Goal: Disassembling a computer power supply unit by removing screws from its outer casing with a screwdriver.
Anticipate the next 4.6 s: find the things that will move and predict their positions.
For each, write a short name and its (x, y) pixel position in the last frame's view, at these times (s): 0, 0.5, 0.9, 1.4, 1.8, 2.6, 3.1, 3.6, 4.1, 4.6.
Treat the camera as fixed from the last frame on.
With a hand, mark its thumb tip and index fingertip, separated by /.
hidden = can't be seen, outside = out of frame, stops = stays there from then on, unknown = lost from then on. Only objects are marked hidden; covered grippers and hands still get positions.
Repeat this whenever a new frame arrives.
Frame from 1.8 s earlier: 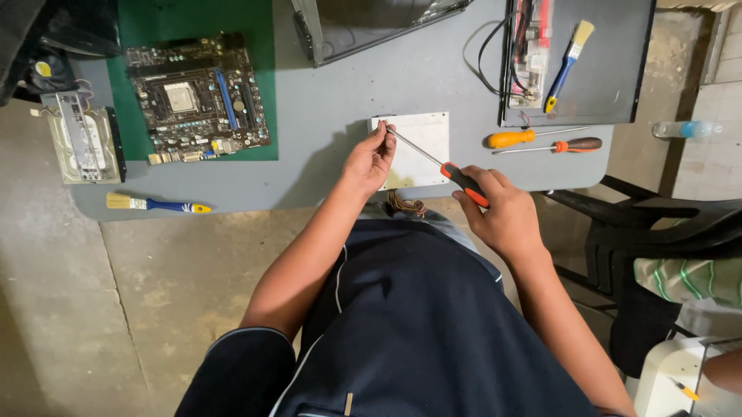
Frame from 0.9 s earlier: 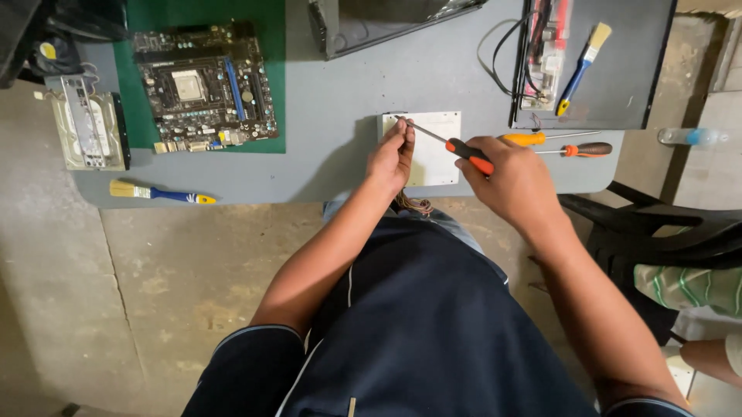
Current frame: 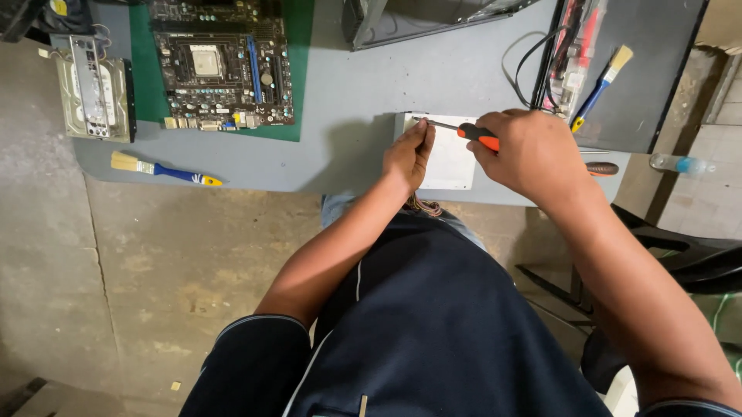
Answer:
black and orange long screwdriver: (463, 131) (459, 114) (424, 109) hidden hidden hidden hidden hidden hidden hidden
left hand: (419, 128)/(424, 123) (421, 129)/(423, 131) (409, 111)/(406, 113) (429, 120)/(430, 98) (426, 120)/(432, 109) (425, 124)/(411, 125) (409, 117)/(395, 120) (417, 118)/(404, 121) (419, 113)/(417, 125) (408, 114)/(404, 122)
right hand: (481, 147)/(482, 132) (479, 125)/(485, 113) (451, 81)/(462, 81) (467, 108)/(462, 107) (482, 104)/(471, 127) (432, 101)/(457, 107) (436, 98)/(445, 96) (438, 124)/(445, 99) (468, 119)/(476, 118) (446, 106)/(475, 113)

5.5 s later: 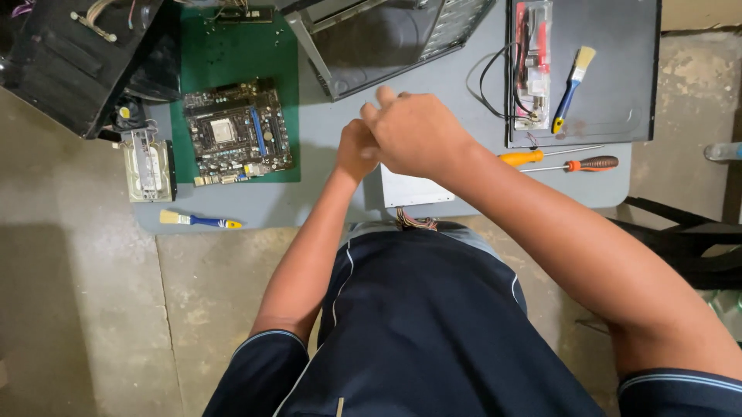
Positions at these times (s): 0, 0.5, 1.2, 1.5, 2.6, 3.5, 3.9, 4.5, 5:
black and orange long screwdriver: hidden hidden hidden hidden hidden hidden (403, 141) (415, 209) (413, 208)
left hand: (375, 138)/(372, 147) (377, 139)/(377, 149) (369, 144)/(368, 153) (372, 143)/(373, 154) (374, 148)/(365, 146) (333, 185)/(349, 168) (339, 180)/(344, 171) (351, 174)/(364, 178) (364, 150)/(374, 148)
right hand: (380, 136)/(392, 126) (394, 138)/(402, 130) (394, 130)/(398, 128) (401, 137)/(403, 139) (399, 136)/(399, 133) (396, 136)/(395, 147) (407, 151)/(428, 151) (436, 226)/(431, 224) (436, 227)/(430, 222)

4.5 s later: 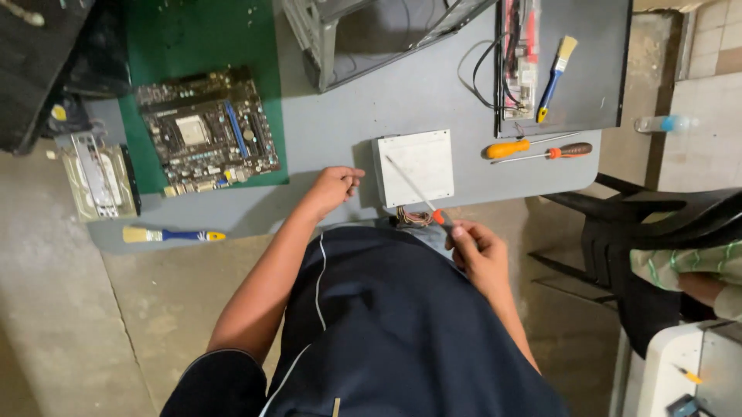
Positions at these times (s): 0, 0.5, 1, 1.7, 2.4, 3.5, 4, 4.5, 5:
black and orange long screwdriver: (434, 212) (436, 213) (481, 215) (521, 226) (526, 234) (496, 231) (485, 222) (502, 206) (505, 176)
left hand: (350, 171)/(364, 175) (372, 149)/(382, 146) (400, 149)/(407, 142) (448, 166)/(453, 164) (453, 179)/(456, 169) (421, 186)/(423, 177) (427, 168)/(420, 150) (445, 151)/(431, 157) (453, 136)/(438, 149)
right hand: (459, 229)/(450, 226) (462, 232)/(453, 226) (510, 232)/(499, 224) (530, 250)/(535, 233) (539, 254)/(543, 239) (510, 252)/(513, 231) (498, 246)/(500, 230) (505, 232)/(517, 212) (513, 201)/(520, 182)

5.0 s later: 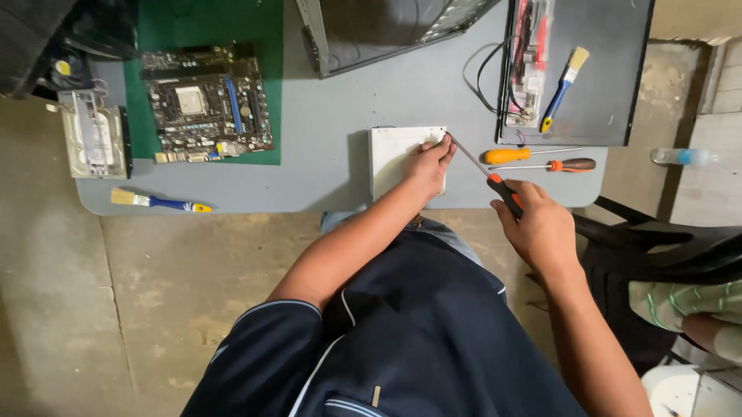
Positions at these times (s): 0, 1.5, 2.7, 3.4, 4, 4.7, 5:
black and orange long screwdriver: (493, 178) (484, 155) (478, 125) (475, 120) (477, 113) (479, 128) (480, 122)
left hand: (447, 136)/(431, 148) (451, 146)/(442, 147) (454, 131)/(441, 141) (449, 131)/(444, 137) (448, 130)/(442, 137) (410, 150)/(411, 154) (371, 185)/(379, 187)
right hand: (498, 205)/(508, 187) (498, 177)/(506, 158) (501, 138)/(516, 118) (480, 109)/(524, 118) (517, 116)/(503, 98) (478, 121)/(529, 135) (478, 113)/(529, 112)

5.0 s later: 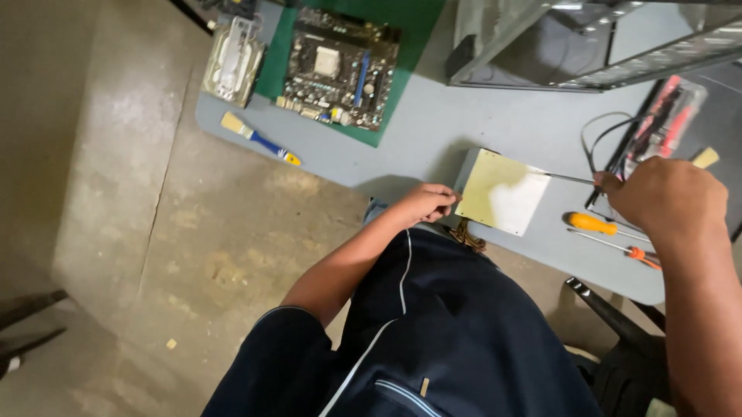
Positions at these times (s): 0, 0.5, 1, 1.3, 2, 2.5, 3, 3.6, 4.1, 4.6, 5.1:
black and orange long screwdriver: (594, 182) (582, 183) (573, 183) (569, 184) (568, 184) (580, 186) (579, 183) (574, 185) (576, 183) (573, 186) (584, 178)
left hand: (457, 200)/(462, 204) (445, 203)/(465, 192) (446, 199)/(462, 197) (446, 198)/(462, 197) (391, 85)/(382, 36) (447, 122)/(451, 74) (442, 131)/(447, 76) (445, 135)/(450, 87) (452, 150)/(461, 133) (469, 175)/(479, 161) (461, 178)/(475, 163)
right hand: (599, 173)/(649, 191) (587, 177)/(635, 193) (580, 180)/(623, 203) (577, 181)/(621, 208) (573, 182)/(622, 208) (586, 185)/(631, 213) (584, 183)/(628, 208) (581, 183)/(623, 214) (595, 171)/(624, 175) (599, 171)/(613, 179) (617, 177)/(609, 176)

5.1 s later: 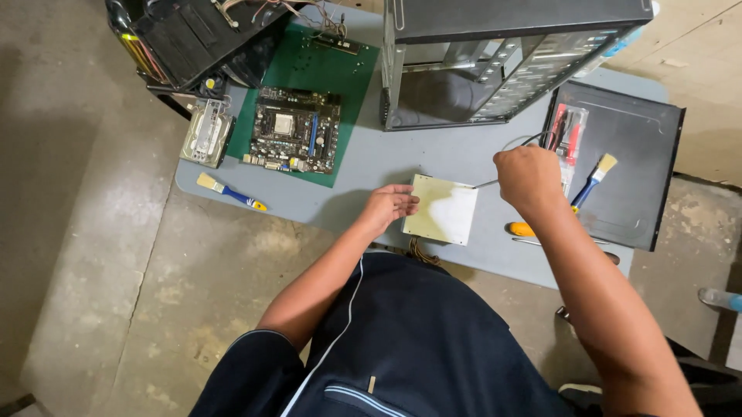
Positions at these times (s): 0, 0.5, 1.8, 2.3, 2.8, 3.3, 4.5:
left hand: (401, 201)/(412, 188) (462, 208)/(457, 200) (470, 189)/(469, 196) (471, 189)/(465, 194) (464, 192)/(465, 195) (461, 192)/(465, 198) (467, 187)/(468, 190)
right hand: (515, 176)/(511, 177) (507, 190)/(511, 189) (505, 176)/(526, 181) (498, 170)/(532, 191) (505, 168)/(526, 179) (508, 177)/(514, 170) (496, 175)/(518, 168)

